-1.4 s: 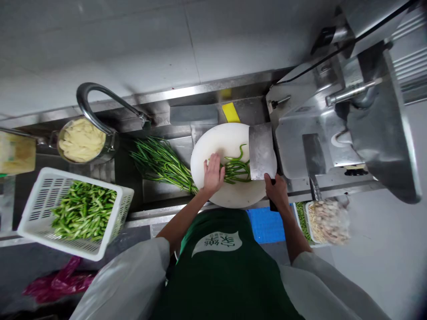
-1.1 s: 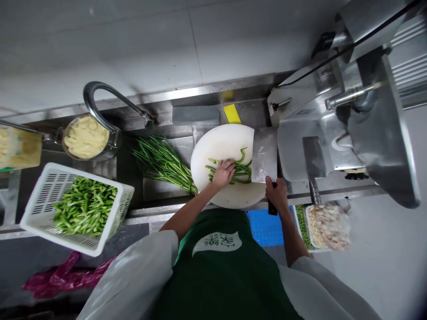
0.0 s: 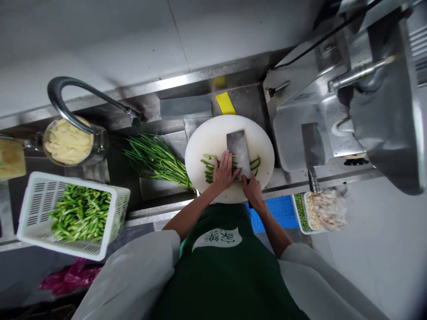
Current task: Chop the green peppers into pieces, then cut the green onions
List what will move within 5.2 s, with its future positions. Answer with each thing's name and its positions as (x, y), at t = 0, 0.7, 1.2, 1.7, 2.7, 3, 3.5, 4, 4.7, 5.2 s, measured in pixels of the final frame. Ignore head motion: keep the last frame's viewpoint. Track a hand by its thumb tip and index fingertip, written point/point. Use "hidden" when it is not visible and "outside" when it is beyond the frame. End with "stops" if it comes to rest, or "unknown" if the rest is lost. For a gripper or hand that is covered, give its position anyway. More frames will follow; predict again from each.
steel cleaver with black handle: (240, 158) (270, 166) (258, 168) (252, 166) (276, 163) (263, 163) (255, 156) (293, 162) (267, 165) (257, 152)
left hand: (239, 170)/(231, 155) (230, 159)/(232, 150) (249, 171)/(243, 154) (249, 171)/(242, 154) (251, 168)/(248, 151) (250, 166)/(248, 150) (250, 170)/(248, 155) (255, 158)/(256, 159) (261, 177)/(257, 159) (257, 172)/(253, 155)
right hand: (242, 176)/(245, 179) (271, 183)/(270, 189) (263, 184)/(264, 189) (252, 181)/(254, 186) (279, 179)/(279, 186) (269, 179)/(270, 184) (258, 173)/(260, 177) (291, 178)/(290, 186) (271, 179)/(273, 184) (260, 169)/(261, 172)

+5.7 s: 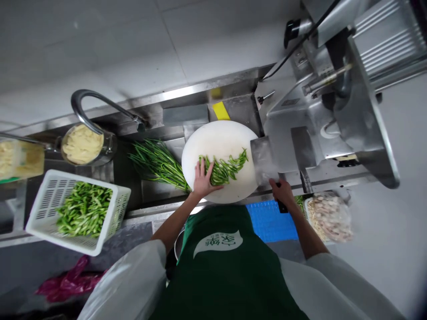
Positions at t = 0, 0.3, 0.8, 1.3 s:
steel cleaver with black handle: (266, 165) (240, 164) (231, 170) (123, 209)
bunch of long green peppers: (223, 169) (229, 164) (226, 163) (95, 207)
left hand: (221, 187)/(210, 165) (241, 180)/(233, 159) (239, 175)/(232, 160) (110, 203)/(91, 199)
right hand: (270, 179)/(271, 185) (247, 182)/(248, 184) (235, 187)/(235, 187) (129, 218)/(137, 218)

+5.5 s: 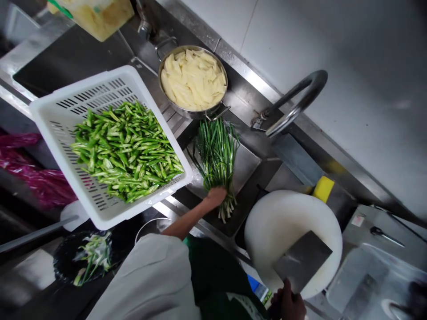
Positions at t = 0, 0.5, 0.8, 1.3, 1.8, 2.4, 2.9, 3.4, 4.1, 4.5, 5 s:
steel cleaver with black handle: hidden (300, 264) (301, 265) (301, 265) (300, 264) (300, 266) (331, 292) (333, 281) (337, 279) stops
bunch of long green peppers: hidden hidden hidden hidden (226, 175) (243, 186) (298, 245) (303, 247) (295, 251) (308, 253) (309, 245)
left hand: (221, 196)/(224, 197) (210, 188)/(215, 186) (214, 194)/(218, 194) (217, 203)/(220, 202) (229, 181)/(227, 175) (241, 192)/(247, 182) (304, 270)/(319, 254) (306, 249)/(303, 246) (291, 265)/(304, 261) (298, 259)/(306, 256) (309, 263)/(304, 241)

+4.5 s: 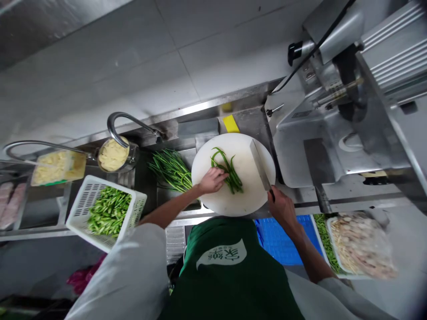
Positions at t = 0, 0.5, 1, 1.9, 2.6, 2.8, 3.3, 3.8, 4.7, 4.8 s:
steel cleaver with black handle: (262, 169) (262, 168) (264, 168) hidden (234, 178) (230, 178) (221, 175) (239, 175) (237, 170) (245, 170)
bunch of long green peppers: (228, 172) (228, 166) (230, 177) (225, 177) (240, 174) (238, 173) (235, 174) (226, 176) stops
left hand: (224, 181)/(230, 175) (239, 177)/(224, 167) (215, 180)/(211, 167) (209, 178)/(206, 169) (225, 180)/(214, 168) (225, 180)/(214, 168) (223, 181)/(213, 168) (226, 178)/(218, 166) (223, 179)/(216, 167) (222, 179)/(215, 166)

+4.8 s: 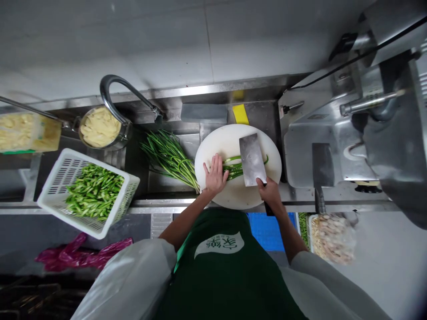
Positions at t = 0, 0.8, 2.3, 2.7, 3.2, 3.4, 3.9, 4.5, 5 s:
steel cleaver with black handle: (253, 164) (240, 162) (249, 161) (272, 166) (263, 164) (255, 158) (273, 158) (270, 168) (290, 169)
left hand: (230, 171)/(224, 157) (238, 170)/(232, 156) (248, 172)/(241, 157) (250, 171)/(246, 157) (256, 174)/(250, 157) (255, 172)/(249, 157) (245, 171)/(245, 160) (254, 178)/(256, 165) (253, 172)/(254, 173)
right hand: (256, 178)/(258, 182) (243, 176)/(247, 179) (251, 177)/(254, 180) (274, 179)/(275, 184) (265, 178)/(266, 181) (257, 173)/(258, 176) (273, 173)/(273, 177) (273, 181)/(273, 186) (287, 185)/(285, 191)

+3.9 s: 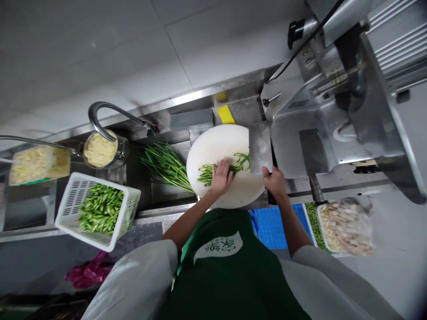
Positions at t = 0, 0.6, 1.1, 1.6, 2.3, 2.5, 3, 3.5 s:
steel cleaver with black handle: (261, 153) (260, 162) (278, 161) (269, 162) (248, 155) (247, 153) (264, 156) (259, 149)
left hand: (233, 170)/(233, 159) (244, 175)/(244, 162) (243, 170)/(244, 170) (234, 160)/(236, 160) (241, 168)/(243, 169) (241, 170)/(241, 172) (247, 163)/(248, 164) (248, 163)/(248, 167)
right hand: (262, 167)/(264, 172) (263, 176)/(265, 180) (276, 177)/(277, 184) (269, 177)/(270, 184) (253, 170)/(256, 174) (252, 168)/(255, 171) (265, 169)/(267, 175) (259, 164)/(261, 168)

